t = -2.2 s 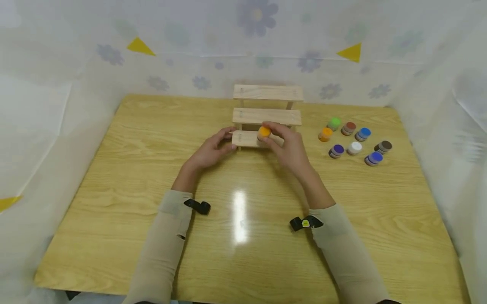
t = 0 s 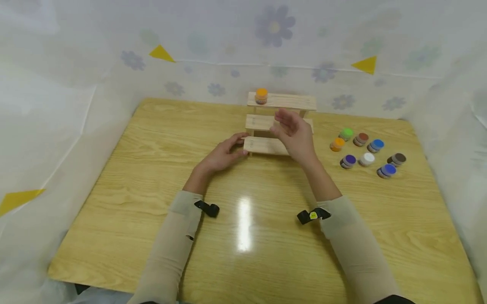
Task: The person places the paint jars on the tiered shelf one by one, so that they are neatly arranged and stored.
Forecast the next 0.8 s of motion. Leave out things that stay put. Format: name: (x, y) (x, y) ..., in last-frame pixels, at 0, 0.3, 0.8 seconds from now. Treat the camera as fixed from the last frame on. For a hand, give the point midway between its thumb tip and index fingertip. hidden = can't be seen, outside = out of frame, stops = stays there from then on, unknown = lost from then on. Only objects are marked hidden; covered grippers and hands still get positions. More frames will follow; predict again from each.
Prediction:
right hand: (277, 119) (284, 138) (315, 164)

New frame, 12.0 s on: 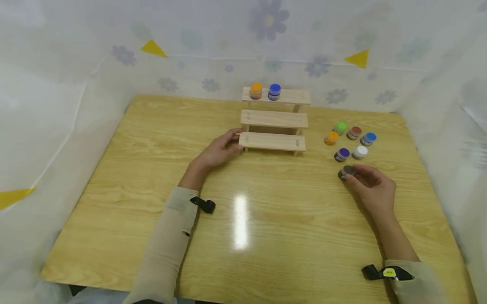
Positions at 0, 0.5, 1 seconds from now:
black-lidded paint jar: (346, 172) (322, 175) (299, 174)
right hand: (353, 172) (329, 174) (305, 173)

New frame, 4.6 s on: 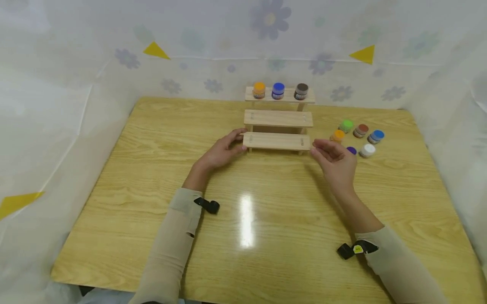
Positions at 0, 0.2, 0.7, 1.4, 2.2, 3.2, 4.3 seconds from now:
white-lidded paint jar: (368, 151) (368, 151) (368, 151) (368, 151) (367, 150) (366, 155) (339, 168)
right hand: (317, 146) (323, 152) (344, 157) (377, 153) (373, 147) (369, 153) (343, 167)

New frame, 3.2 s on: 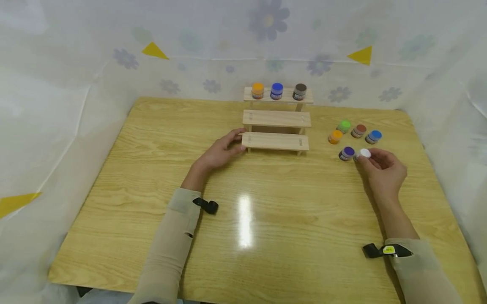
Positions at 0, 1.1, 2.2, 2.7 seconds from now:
white-lidded paint jar: (364, 155) (338, 168) (275, 146) (263, 121)
right hand: (366, 153) (341, 167) (279, 145) (267, 119)

